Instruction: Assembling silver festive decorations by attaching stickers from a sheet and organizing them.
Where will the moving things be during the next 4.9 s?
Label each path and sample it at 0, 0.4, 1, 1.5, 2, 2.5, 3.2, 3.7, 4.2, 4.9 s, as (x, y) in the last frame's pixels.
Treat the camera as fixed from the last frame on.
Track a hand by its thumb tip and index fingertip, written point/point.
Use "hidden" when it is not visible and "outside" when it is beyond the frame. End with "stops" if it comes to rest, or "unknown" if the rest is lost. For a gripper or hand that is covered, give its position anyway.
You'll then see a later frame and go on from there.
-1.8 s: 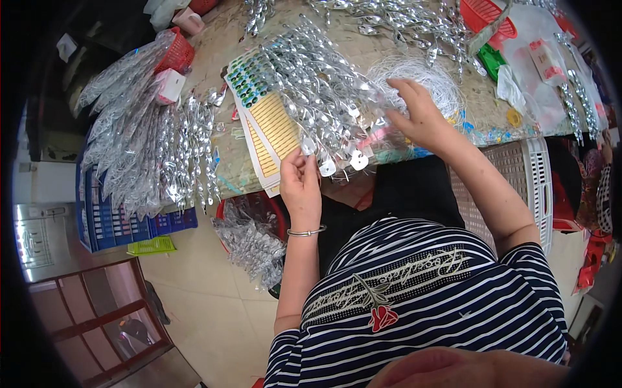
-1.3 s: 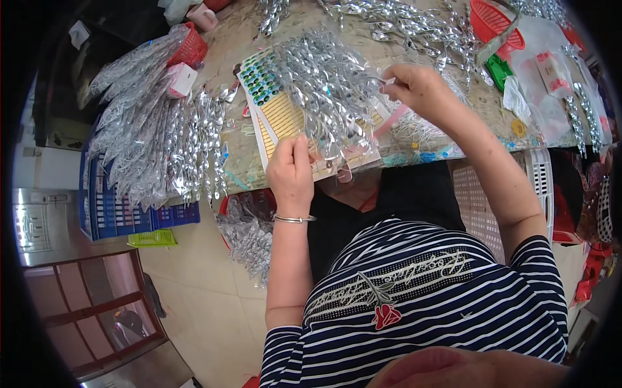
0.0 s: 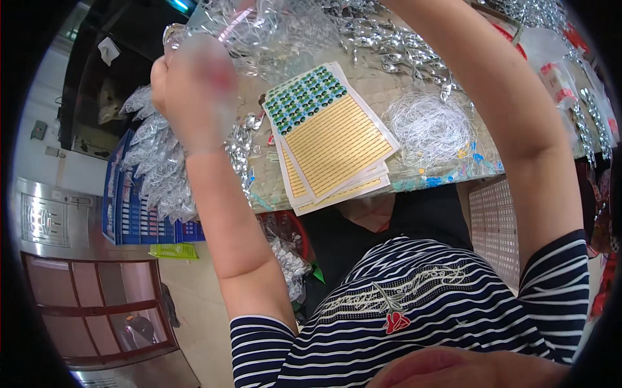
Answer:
clear plastic bag of silver spiral decorations: (267, 34) (336, 126) (333, 129) (330, 128) (334, 130) (336, 126) (337, 126) (334, 126) (324, 127) (317, 131)
left hand: (175, 48)/(190, 60) (320, 192)/(321, 190) (331, 197)/(323, 190) (336, 194)/(331, 191) (332, 194)/(324, 187) (325, 194)/(319, 186) (328, 194)/(323, 185) (329, 193)/(329, 182) (333, 197)/(323, 181) (334, 191)/(321, 176)
right hand: outside (397, 131)/(394, 124) (374, 170)/(373, 157) (371, 144)/(367, 124) (357, 192)/(360, 192) (366, 184)/(364, 175) (374, 183)/(371, 161) (372, 158)/(362, 139) (366, 168)/(359, 146) (376, 149)/(362, 141)

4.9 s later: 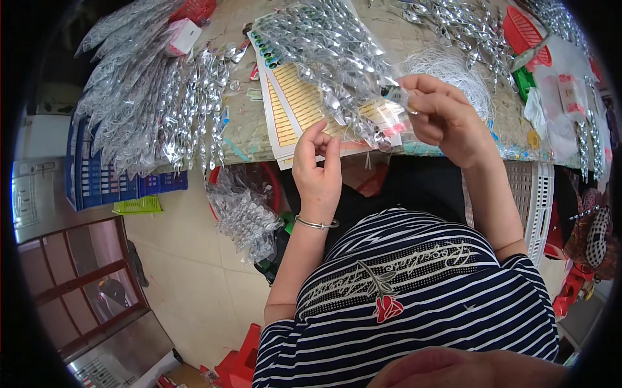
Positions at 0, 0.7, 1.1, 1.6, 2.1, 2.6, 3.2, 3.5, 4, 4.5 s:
clear plastic bag of silver spiral decorations: (332, 63) (336, 61) (337, 63) (335, 64) (335, 65) (334, 65) (333, 58) (330, 58) (327, 53) (324, 49)
left hand: (337, 142)/(322, 122) (338, 142)/(329, 125) (336, 141)/(327, 123) (333, 144)/(323, 127) (328, 150)/(318, 133) (324, 151)/(313, 134) (323, 156)/(314, 141) (325, 154)/(316, 138) (333, 152)/(327, 136) (326, 151)/(320, 137)
right hand: (417, 102)/(394, 88) (381, 144)/(367, 127) (402, 125)/(385, 109) (369, 126)/(370, 102) (360, 127)/(365, 105) (352, 129)/(358, 113) (341, 139)/(347, 132) (345, 115)/(337, 92) (320, 93)/(314, 72) (328, 98)/(312, 76)

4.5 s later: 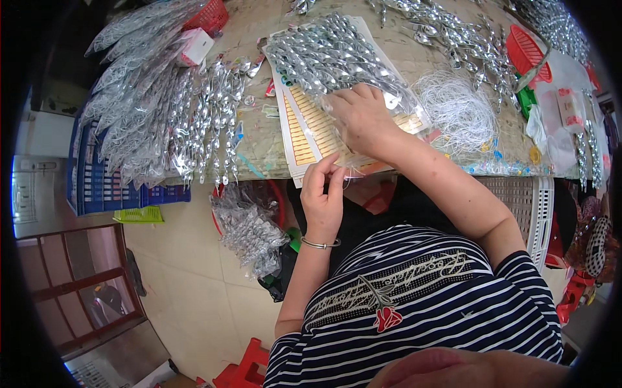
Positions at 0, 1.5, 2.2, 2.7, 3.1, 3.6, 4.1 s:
clear plastic bag of silver spiral decorations: (340, 70) (336, 84) (335, 85) (338, 81) (345, 94) (339, 97) (336, 91)
left hand: (341, 171)/(335, 157) (350, 171)/(344, 155) (347, 171)/(344, 158) (347, 174)/(342, 159) (333, 175)/(322, 157) (319, 176)/(307, 160) (316, 180)/(306, 163)
right hand: (343, 119)/(328, 96) (375, 110)/(372, 102) (366, 121)/(363, 111) (359, 131)/(350, 116) (426, 145)/(424, 123) (362, 190)/(356, 182) (338, 170)/(325, 162)

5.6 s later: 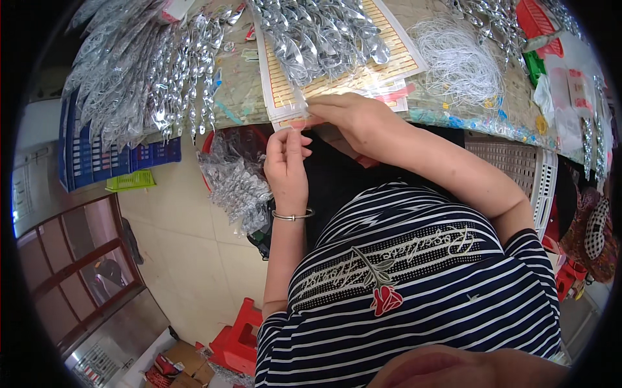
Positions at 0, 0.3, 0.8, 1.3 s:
left hand: (295, 133)/(297, 130) (307, 131)/(298, 128) (297, 143)/(290, 141) (323, 155)/(320, 149)
right hand: (334, 123)/(312, 106) (311, 116)/(301, 103) (335, 102)/(327, 94) (419, 98)/(412, 87)

